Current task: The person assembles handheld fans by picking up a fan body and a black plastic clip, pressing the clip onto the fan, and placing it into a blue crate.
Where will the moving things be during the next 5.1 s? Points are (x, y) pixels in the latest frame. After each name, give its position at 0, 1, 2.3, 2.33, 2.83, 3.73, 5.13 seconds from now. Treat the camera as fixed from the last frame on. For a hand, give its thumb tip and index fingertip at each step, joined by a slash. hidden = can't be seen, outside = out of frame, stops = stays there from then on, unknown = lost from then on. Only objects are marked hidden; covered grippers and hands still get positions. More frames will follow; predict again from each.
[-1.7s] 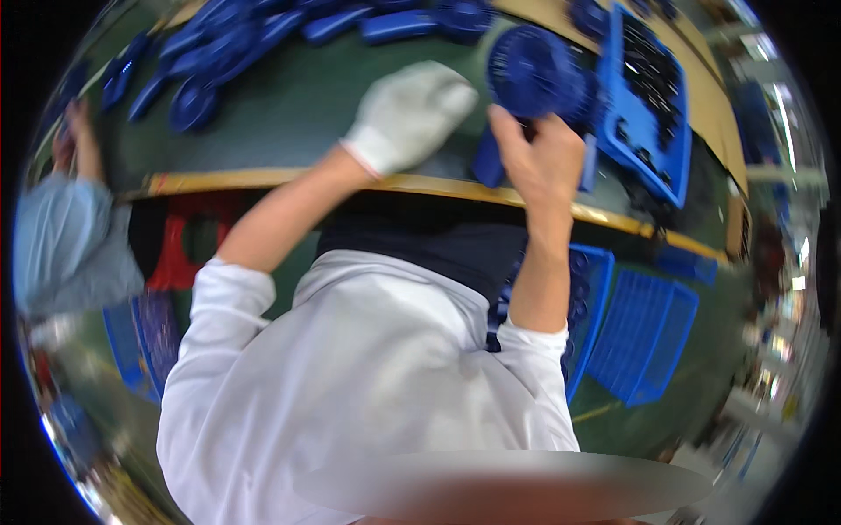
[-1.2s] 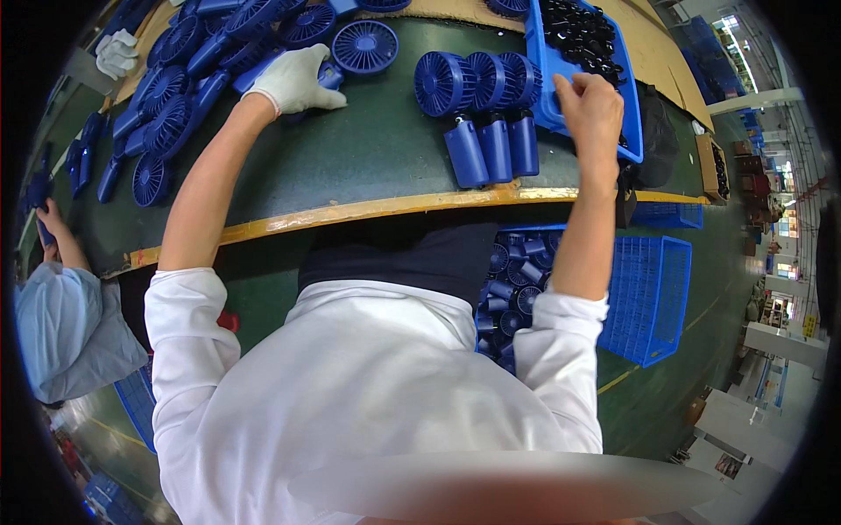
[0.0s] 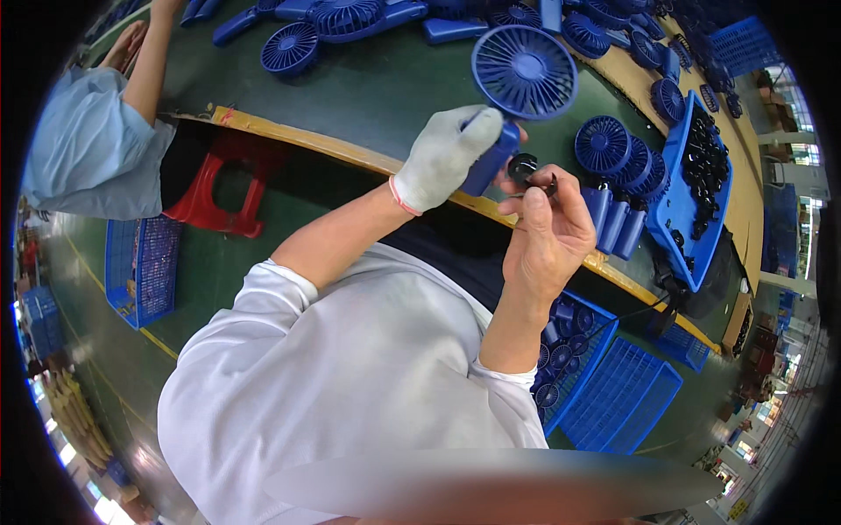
blue handheld fan: (599, 168) (599, 168) (545, 336) (537, 340) hidden hidden hidden
blue handheld fan: (624, 184) (624, 184) (555, 350) (547, 352) hidden hidden hidden
blue handheld fan: (513, 98) (534, 128) (539, 327) (533, 329) hidden hidden hidden
blue handheld fan: hidden hidden hidden hidden outside outside (560, 114)
left hand: (500, 126)/(512, 141) (488, 133)/(508, 144) (512, 136)/(511, 119) (514, 137)/(513, 120) (511, 143)/(510, 110) (485, 53)/(466, 20) (553, 143)/(548, 165)
right hand: (528, 189)/(541, 169) (491, 153)/(517, 134) (502, 330)/(514, 336) (501, 334)/(511, 340) (522, 341)/(519, 343) (675, 232)/(684, 237) (577, 166)/(588, 163)

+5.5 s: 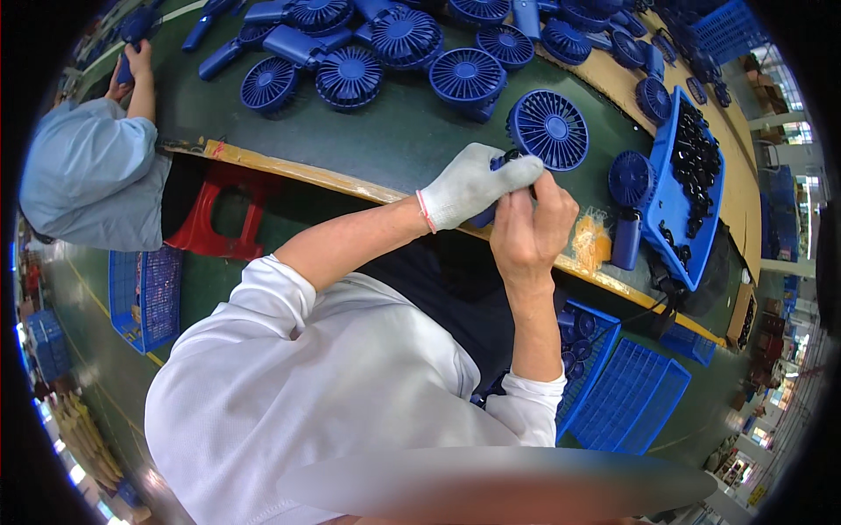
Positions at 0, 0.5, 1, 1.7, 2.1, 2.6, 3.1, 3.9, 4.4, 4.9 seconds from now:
blue handheld fan: (537, 143) (546, 169) (591, 182) (614, 192) stops
blue handheld fan: (469, 81) (469, 81) (469, 81) (469, 81) (476, 152) (473, 161) (491, 170) (548, 150) (555, 165) (551, 182)
black plastic clip: (507, 160) hidden hidden (610, 202) stops
black plastic clip: hidden hidden hidden hidden hidden hidden (683, 237) (548, 204) (520, 191) (541, 200)
left hand: (528, 167)/(512, 191) (540, 183)/(521, 213) (511, 190)/(526, 173) (464, 146)/(475, 97) (441, 157)/(451, 122) (442, 165)/(451, 135) (455, 177)/(450, 151) (533, 174)/(530, 182) (537, 215)/(523, 190) (544, 195)/(529, 219)
right hand: (506, 190)/(515, 182) (561, 191)/(517, 192) (544, 185)/(553, 179) (666, 211)/(673, 223) (656, 220)/(664, 209) (670, 202)/(676, 194) (689, 233)/(697, 223) (543, 207)/(556, 197) (561, 199)/(530, 210) (578, 197)/(529, 182)

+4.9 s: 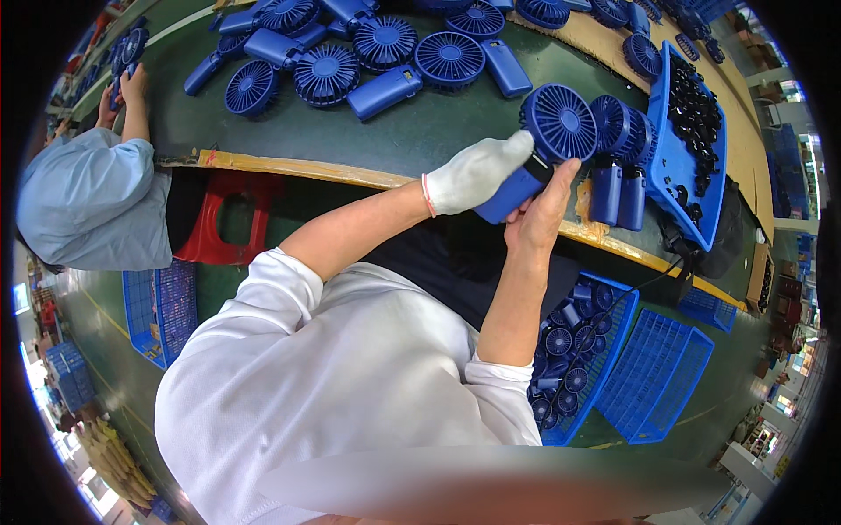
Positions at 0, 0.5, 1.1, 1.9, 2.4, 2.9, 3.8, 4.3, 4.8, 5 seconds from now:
blue handheld fan: (608, 150) (608, 150) (608, 150) (608, 150) (608, 150) (608, 150) (611, 145) (612, 143) (608, 164) (601, 266)
blue handheld fan: (544, 144) (574, 142) (585, 139) (585, 139) (585, 139) (585, 139) (586, 135) (587, 133) (582, 156) (577, 252)
blue handheld fan: (428, 72) (428, 72) (428, 65) (452, 117) (499, 95) (521, 119) (582, 150) (553, 123) (545, 146) (537, 237)
blue handheld fan: hidden hidden hidden hidden hidden hidden hidden (498, 60) (456, 72) (460, 74)
black plastic clip: (539, 167) (560, 161) (587, 154) (587, 154) (587, 154) (587, 154) hidden hidden hidden hidden
black plastic clip: hidden hidden hidden (662, 187) (523, 171) (493, 154) (538, 146) (559, 144) (544, 164) (531, 265)
left hand: (539, 160)/(527, 187) (530, 145)/(522, 162) (427, 90)/(393, 68) (438, 135)/(402, 118) (494, 129)/(501, 138) (509, 169)/(495, 156) (523, 149)/(523, 139) (484, 125)/(472, 113) (448, 106)/(433, 66) (448, 112)/(437, 67)
right hand: (575, 159)/(523, 150) (534, 148)/(548, 137) (647, 164)/(658, 175) (679, 180)/(666, 184) (550, 173)/(536, 170) (547, 168)/(513, 183) (538, 158)/(556, 143) (547, 155)/(577, 159) (536, 187)/(559, 180) (518, 278)/(542, 281)

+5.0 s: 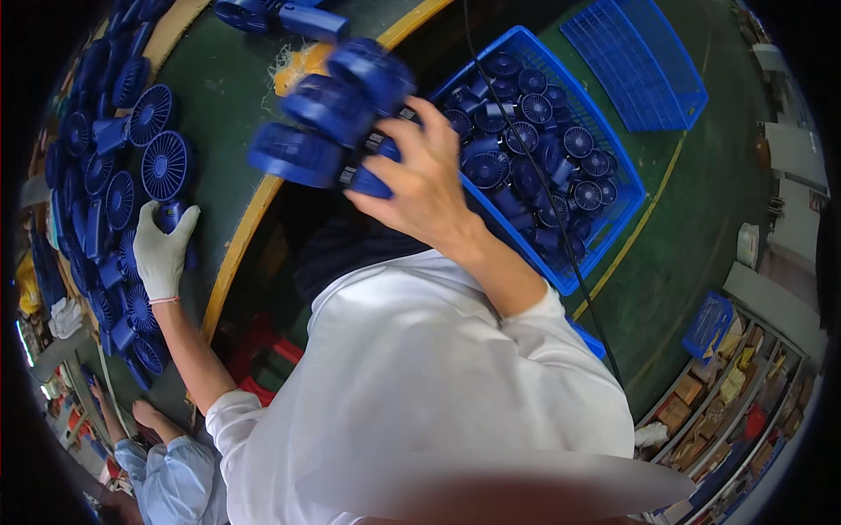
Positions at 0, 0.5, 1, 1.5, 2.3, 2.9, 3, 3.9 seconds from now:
blue handheld fan: (167, 180) (205, 144) (223, 141) (228, 128) (160, 138) (154, 134) (156, 132) (252, 38)
blue handheld fan: (139, 121) (139, 121) (139, 121) (139, 121) (139, 121) (139, 121) (139, 121) (156, 114)
black plastic clip: hidden hidden hidden outside (138, 141) (155, 177) (157, 176) hidden
left hand: (189, 207)/(157, 202) (217, 177)/(180, 166) (231, 166)/(198, 170) (234, 161)/(204, 168) (141, 160)/(190, 139) (169, 145)/(196, 157) (169, 145)/(199, 153) (135, 136)/(137, 102)
right hand: (360, 193)/(371, 168) (466, 141)/(473, 147) (360, 59)/(371, 57) outside (154, 131)/(147, 130) (182, 141)/(198, 126) (180, 130)/(194, 141) (255, 66)/(278, 44)

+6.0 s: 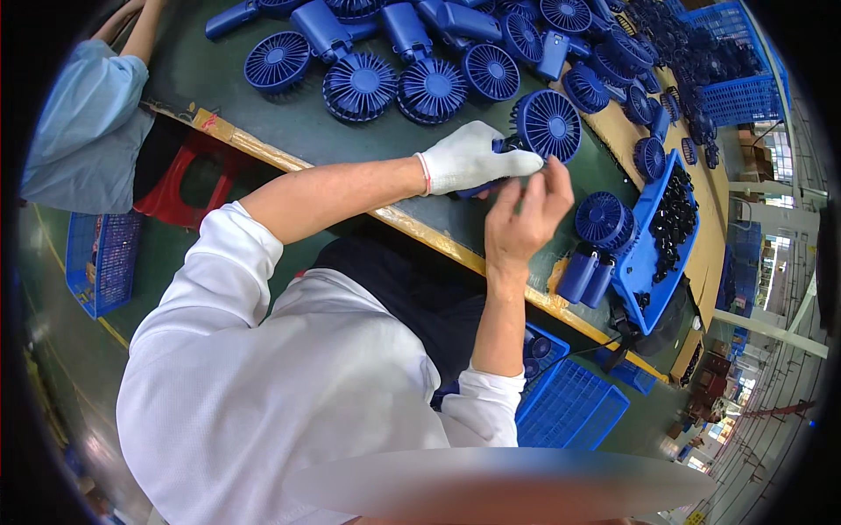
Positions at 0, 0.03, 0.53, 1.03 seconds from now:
blue handheld fan: (536, 136) (535, 137) (546, 176) (583, 205)
black plastic clip: (507, 144) (506, 145) (527, 189) (567, 218)
left hand: (539, 159)/(498, 184) (535, 163)/(498, 183) (531, 165)/(508, 207) (503, 106)/(493, 74)
right hand: (516, 174)/(527, 168) (518, 179)/(530, 173) (553, 182)/(517, 175) (550, 203)/(564, 216)

